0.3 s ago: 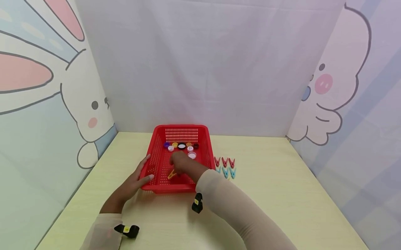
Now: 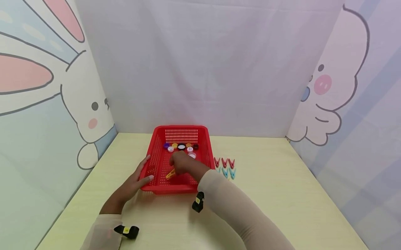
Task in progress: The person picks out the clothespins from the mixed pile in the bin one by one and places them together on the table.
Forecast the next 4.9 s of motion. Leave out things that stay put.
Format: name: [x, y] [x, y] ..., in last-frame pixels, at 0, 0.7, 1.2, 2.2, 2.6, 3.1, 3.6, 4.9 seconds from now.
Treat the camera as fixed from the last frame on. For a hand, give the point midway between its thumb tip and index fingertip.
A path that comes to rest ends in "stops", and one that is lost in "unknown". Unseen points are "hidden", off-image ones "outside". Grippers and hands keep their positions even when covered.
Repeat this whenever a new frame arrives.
yellow clothespin: [171, 174] [175, 167] [183, 165] [204, 162] [215, 164] [227, 170] [236, 177] [234, 185]
right hand: [171, 171] [175, 169] [183, 166] [204, 160] [214, 161] [226, 165] [235, 174] [237, 179]

